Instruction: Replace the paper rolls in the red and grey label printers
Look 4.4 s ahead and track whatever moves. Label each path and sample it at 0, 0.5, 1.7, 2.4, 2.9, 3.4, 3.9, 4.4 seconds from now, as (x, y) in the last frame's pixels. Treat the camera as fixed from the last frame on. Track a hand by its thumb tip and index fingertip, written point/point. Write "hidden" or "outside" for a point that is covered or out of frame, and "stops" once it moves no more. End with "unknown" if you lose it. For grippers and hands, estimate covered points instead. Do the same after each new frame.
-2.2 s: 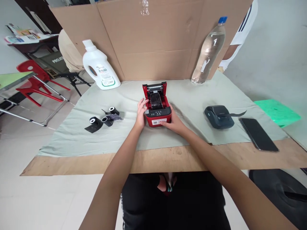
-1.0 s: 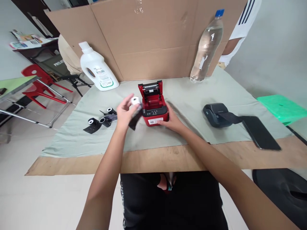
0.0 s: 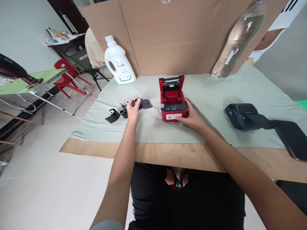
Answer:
black paper roll with thick white end: (137, 103) (142, 100) (121, 125) stops
black paper roll: (114, 114) (114, 114) (114, 114) (114, 114) (114, 114) (114, 112) (84, 125) (32, 153)
left hand: (140, 98)/(138, 99) (145, 103)/(140, 97) (121, 128)/(119, 123) (128, 123)/(122, 117) (105, 115)/(105, 113) (113, 114)/(110, 112) (88, 120)/(81, 119) (55, 124)/(78, 102)

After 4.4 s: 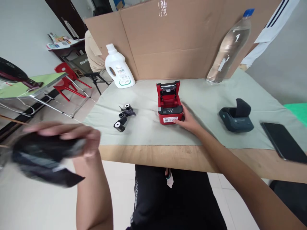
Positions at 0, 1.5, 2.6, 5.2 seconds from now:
red label printer: (170, 107) (170, 108) (172, 109) (194, 87)
black paper roll: (46, 153) (171, 100) hidden hidden
left hand: (63, 128)/(82, 108) (173, 99)/(167, 107) (176, 109)/(168, 116) unknown
right hand: (172, 121)/(177, 101) (175, 120)/(179, 101) (177, 102)/(178, 90) (196, 92)/(195, 83)

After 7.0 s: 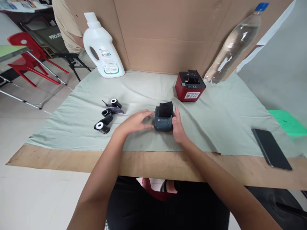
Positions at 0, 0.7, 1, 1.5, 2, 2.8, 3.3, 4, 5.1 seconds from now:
left hand: (155, 128)/(158, 113) (151, 117)/(155, 116) (149, 116)/(154, 118) (152, 115)/(154, 115) (153, 113)/(153, 114) (153, 115)/(153, 115) stops

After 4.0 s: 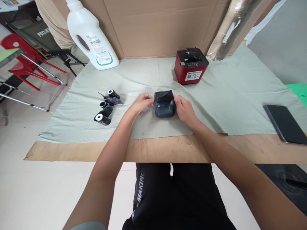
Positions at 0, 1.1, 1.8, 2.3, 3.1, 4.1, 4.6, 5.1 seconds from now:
left hand: (153, 103)/(152, 103) (152, 103)/(153, 103) (148, 109)/(156, 105) (148, 107)/(153, 108) unknown
right hand: (175, 94)/(169, 102) (174, 95)/(168, 98) (174, 97)/(168, 97) (174, 96)/(169, 98) (175, 96)/(169, 98) (175, 96)/(169, 97) (175, 96)/(168, 96) (173, 99)/(167, 100)

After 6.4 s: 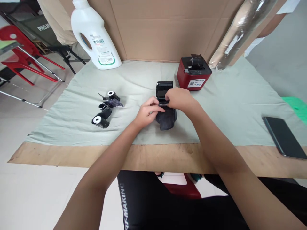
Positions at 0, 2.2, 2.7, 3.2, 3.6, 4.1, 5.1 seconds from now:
grey label printer: (166, 109) (166, 102) (166, 103) (166, 104) (166, 105) (166, 106) (166, 109)
black paper roll with white core: (165, 103) (121, 82) (119, 91) (124, 93) stops
thin black paper roll: (113, 96) (113, 96) (113, 96) (113, 95) (112, 94) (131, 88) (161, 100)
left hand: (158, 107)/(165, 112) (152, 100)/(150, 98) (156, 103)/(155, 104) stops
right hand: (171, 103)/(168, 101) (125, 81)/(121, 78) (122, 92)/(120, 89) (110, 103)/(99, 106) (112, 94)/(111, 96) (138, 96)/(130, 89) (163, 101)/(162, 98)

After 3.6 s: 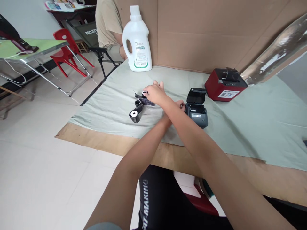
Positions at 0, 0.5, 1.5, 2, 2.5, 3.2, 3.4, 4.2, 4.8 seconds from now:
grey label printer: (196, 111) (198, 112) (202, 114) stops
thin black paper roll: (146, 94) (173, 91) (194, 106) (196, 105) (193, 107) (196, 108) stops
right hand: (146, 93)/(144, 95) (176, 98)/(172, 91) (198, 107)/(195, 104) (200, 109)/(198, 102) (199, 109)/(195, 104) (199, 102)/(204, 90) (204, 100)/(202, 91) (208, 98)/(202, 95) (210, 98)/(202, 98)

